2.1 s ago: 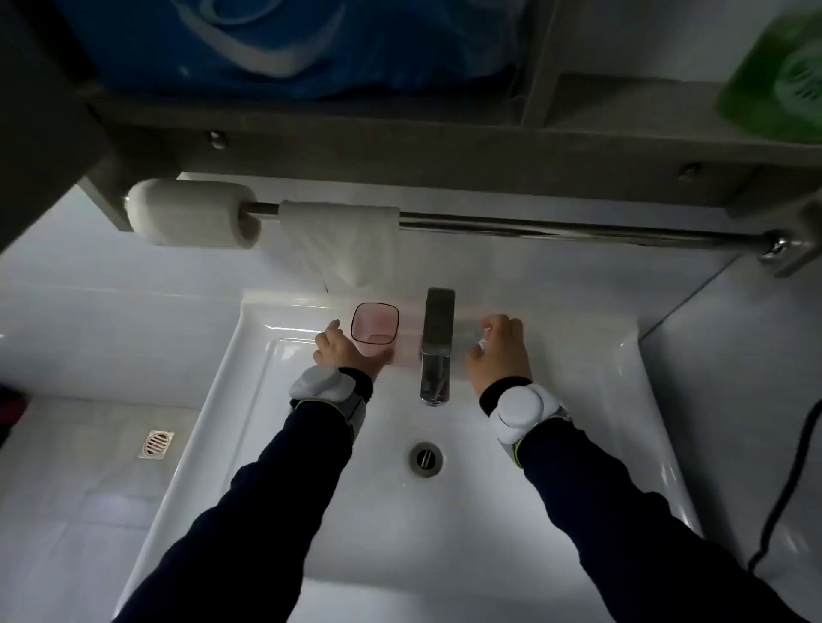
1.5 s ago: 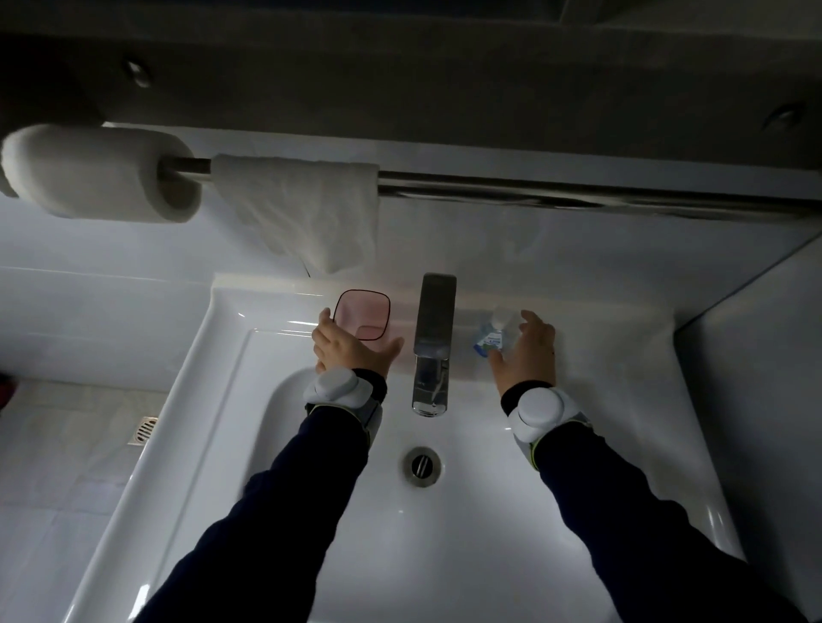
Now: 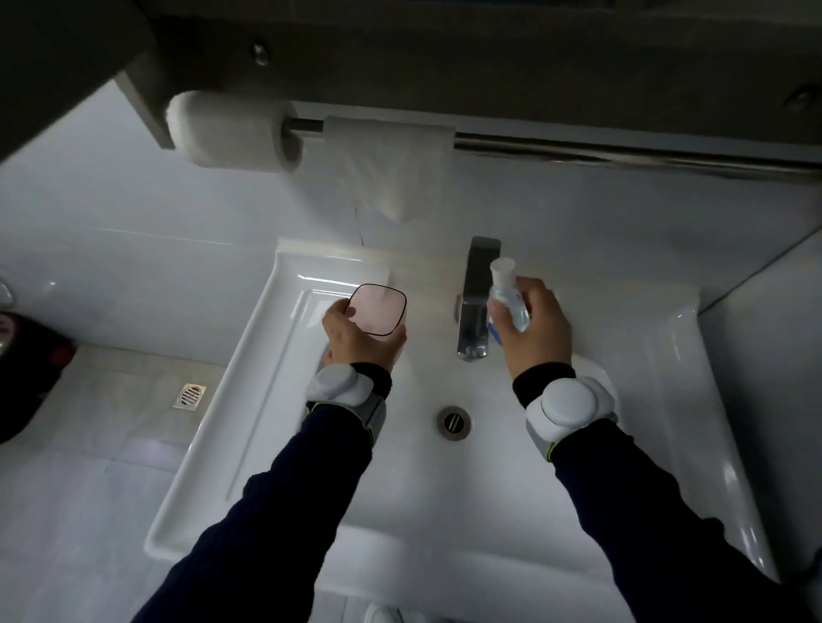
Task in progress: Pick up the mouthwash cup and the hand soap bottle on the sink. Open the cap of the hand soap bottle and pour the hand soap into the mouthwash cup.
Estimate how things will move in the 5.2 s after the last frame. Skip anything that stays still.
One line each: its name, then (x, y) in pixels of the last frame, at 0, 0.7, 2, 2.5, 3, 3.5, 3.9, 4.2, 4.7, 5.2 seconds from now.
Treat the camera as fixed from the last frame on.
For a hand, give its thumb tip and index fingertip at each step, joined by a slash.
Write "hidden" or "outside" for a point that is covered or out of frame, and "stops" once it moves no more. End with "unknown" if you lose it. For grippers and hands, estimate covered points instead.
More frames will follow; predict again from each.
pink translucent cup: (376, 312) (281, 396) (247, 454) stops
small clear soap bottle with blue label: (506, 306) (347, 362) (290, 398) (298, 413) (297, 420) (306, 429) (304, 438) (299, 440) (285, 440) (265, 433)
white bottle cap: (503, 270) (341, 323) (271, 360) (254, 388) (252, 391) (254, 409) (251, 416) (248, 414) (236, 411) (171, 400)
left hand: (403, 326)/(350, 305) (313, 407)/(255, 387) (223, 412)/(178, 400) (270, 395)/(281, 367) (284, 387)/(251, 363) (294, 399)/(284, 360) (290, 411)/(263, 359) (275, 418)/(259, 374) (248, 411)/(256, 385) (155, 389)/(183, 393)
right hand: (488, 304)/(504, 290) (339, 362)/(344, 342) (277, 398)/(281, 371) (281, 420)/(279, 389) (282, 421)/(273, 391) (286, 433)/(283, 401) (283, 441)/(276, 410) (279, 445)/(273, 412) (267, 446)/(264, 410) (256, 442)/(265, 408)

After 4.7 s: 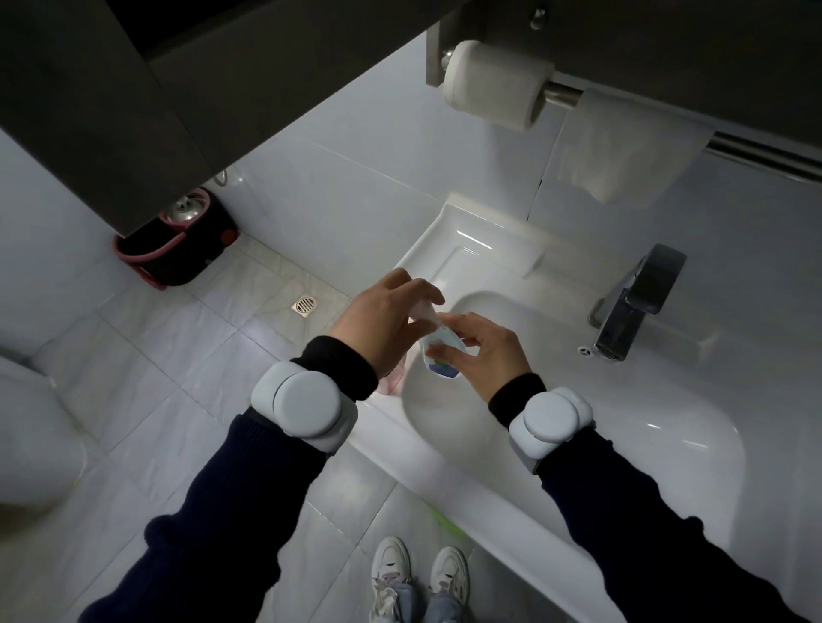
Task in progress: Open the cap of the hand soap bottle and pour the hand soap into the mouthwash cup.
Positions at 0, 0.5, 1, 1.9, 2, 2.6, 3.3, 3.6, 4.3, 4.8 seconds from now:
small clear soap bottle with blue label: (443, 349) (435, 336) (424, 332) (415, 335) (415, 333) (414, 330) (417, 327) stops
white bottle cap: (423, 310) (383, 282) (342, 293) (332, 305) stops
left hand: (430, 314)/(439, 297) (377, 269)/(385, 282) (341, 287)/(346, 281) (335, 304)/(334, 294) stops
right hand: (426, 349)/(429, 321) (421, 341)/(435, 319) (405, 347)/(410, 326) (403, 349)/(405, 329) (404, 348)/(405, 328) (405, 343)/(405, 324) (409, 340)/(407, 319) (409, 338)/(406, 317) stops

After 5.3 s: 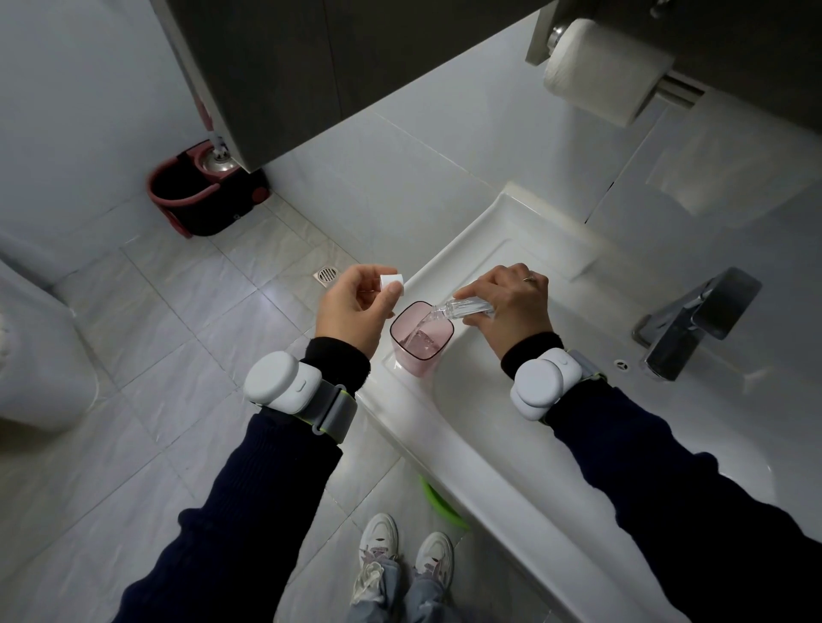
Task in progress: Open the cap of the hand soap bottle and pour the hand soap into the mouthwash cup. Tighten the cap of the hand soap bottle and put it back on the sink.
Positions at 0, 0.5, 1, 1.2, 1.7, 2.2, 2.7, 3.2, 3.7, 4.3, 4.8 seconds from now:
small clear soap bottle with blue label: (469, 307) (466, 304) (461, 300) (456, 299) (445, 303) (444, 300) (467, 305) (478, 307) (474, 314) (479, 310) (481, 308)
white bottle cap: (390, 281) (389, 282) (390, 284) (391, 283) (387, 285) (391, 284) (418, 281) (438, 285) (441, 286) (445, 274) (452, 275)
left hand: (396, 282)/(395, 272) (392, 284)/(392, 272) (395, 285)/(393, 275) (395, 284)/(393, 274) (393, 286)/(391, 276) (395, 286)/(394, 276) (415, 274)/(422, 269) (437, 284)/(453, 271) (445, 271)/(451, 250) (463, 271)/(462, 260) (461, 281)/(476, 260)
right hand: (465, 322)/(459, 295) (466, 320)/(458, 293) (465, 319)/(451, 288) (469, 319)/(448, 289) (461, 299)/(440, 296) (449, 316)/(443, 292) (444, 312)/(458, 291) (450, 314)/(461, 291) (446, 314)/(459, 292) (453, 306)/(467, 286) (458, 307)/(472, 288)

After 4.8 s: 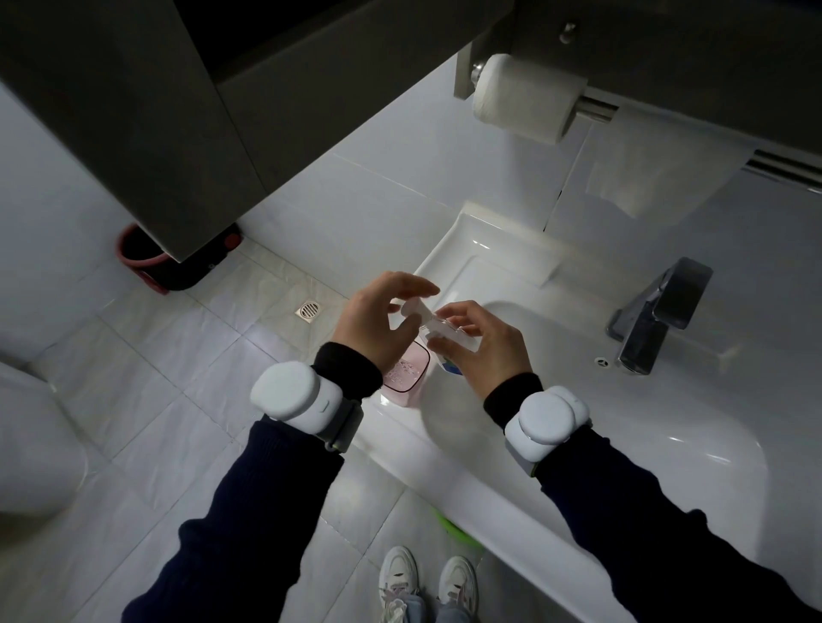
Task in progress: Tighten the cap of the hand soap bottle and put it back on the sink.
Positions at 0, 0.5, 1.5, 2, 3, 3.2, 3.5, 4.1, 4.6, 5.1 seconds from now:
small clear soap bottle with blue label: (448, 337) (438, 348) (474, 321) (577, 294) (608, 201) (619, 204) (643, 246) (663, 232) (698, 241) (733, 301)
white bottle cap: (414, 310) (408, 310) (471, 270) (584, 234) (612, 133) (631, 134) (652, 141) (694, 155) (729, 171) (769, 238)
white paper towel sheet: (664, 164) (664, 164) (664, 164) (664, 164) (641, 144) (664, 136) (643, 151) (671, 238) (653, 301) (739, 336)
left hand: (423, 314)/(435, 292) (424, 313)/(426, 294) (492, 313)/(477, 275) (584, 306)/(575, 271) (610, 210)/(614, 176) (621, 214)/(632, 175) (644, 249)/(635, 210) (676, 235)/(671, 183) (705, 247)/(714, 203) (736, 301)/(746, 267)
right hand: (426, 338)/(437, 318) (416, 342)/(431, 319) (468, 306)/(478, 286) (580, 272)/(592, 250) (676, 138)/(683, 122) (707, 115)/(689, 109) (689, 147)/(657, 143) (695, 237)/(661, 254) (711, 268)/(669, 288) (754, 329)/(769, 298)

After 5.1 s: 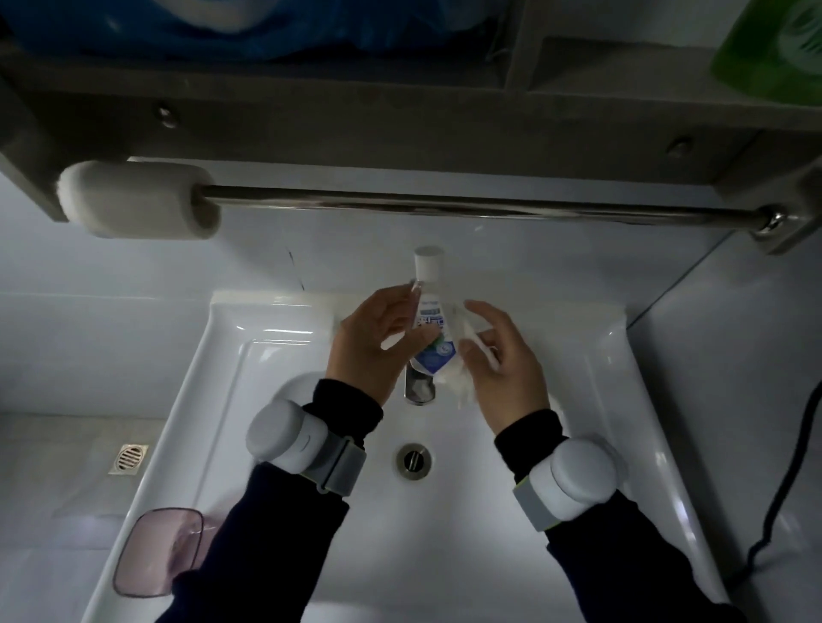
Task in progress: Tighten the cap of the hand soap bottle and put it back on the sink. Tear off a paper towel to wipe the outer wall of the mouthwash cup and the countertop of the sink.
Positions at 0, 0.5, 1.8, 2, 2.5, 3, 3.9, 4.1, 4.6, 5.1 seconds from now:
pink translucent cup: (164, 551) (164, 551) (164, 551) (164, 551) (164, 551) (164, 551) (164, 551) (164, 551) (166, 553) (156, 521)
small clear soap bottle with blue label: (432, 330) (463, 336) (458, 336) (459, 338) stops
white bottle cap: (429, 263) (465, 270) (472, 314) (472, 316) (465, 318) stops
white paper towel sheet: (460, 349) (490, 348) (415, 314) (415, 314) (414, 314) (414, 317) (234, 467) (204, 475) (183, 488) (165, 476)
left hand: (433, 330)/(423, 298) (472, 331)/(459, 310) (382, 303)/(400, 274) (384, 303)/(399, 275) (383, 304)/(398, 276) (385, 307)/(400, 278) (196, 456)/(184, 412) (155, 512)/(114, 472) (217, 560)/(126, 538) (203, 538)/(124, 502)
right hand: (463, 341)/(459, 311) (486, 311)/(474, 303) (463, 333)/(469, 317) (462, 336)/(468, 320) (459, 340)/(465, 322) (484, 328)/(485, 296) (239, 447)/(266, 446) (219, 453)/(249, 454) (205, 460)/(232, 463) (191, 478)/(177, 460)

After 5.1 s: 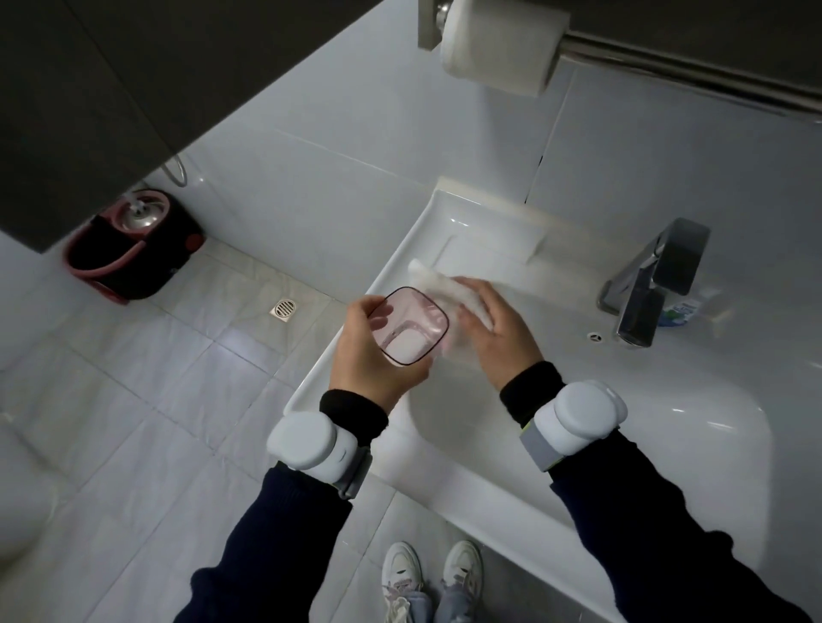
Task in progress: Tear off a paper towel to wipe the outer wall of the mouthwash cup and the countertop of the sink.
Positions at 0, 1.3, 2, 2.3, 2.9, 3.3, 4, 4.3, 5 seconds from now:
pink translucent cup: (408, 328) (471, 273) (425, 257) (389, 237) (405, 230) (397, 220) (374, 228) (379, 229) (409, 224)
white paper towel sheet: (444, 290) (504, 319) (466, 258) (438, 280) (444, 305) (435, 318) (389, 359) (373, 425) (398, 374)
left hand: (436, 358)/(389, 303) (493, 320)/(439, 241) (462, 289)/(396, 240) (439, 257)/(362, 231) (449, 254)/(378, 218) (435, 242)/(368, 209) (407, 239)/(343, 216) (412, 238)/(351, 217) (436, 231)/(383, 206)
right hand: (454, 304)/(445, 286) (505, 242)/(458, 273) (482, 224)/(447, 219) (441, 272)/(436, 235) (463, 275)/(444, 274) (438, 285)/(425, 304) (398, 366)/(375, 362) (375, 422)/(352, 420) (406, 367)/(394, 361)

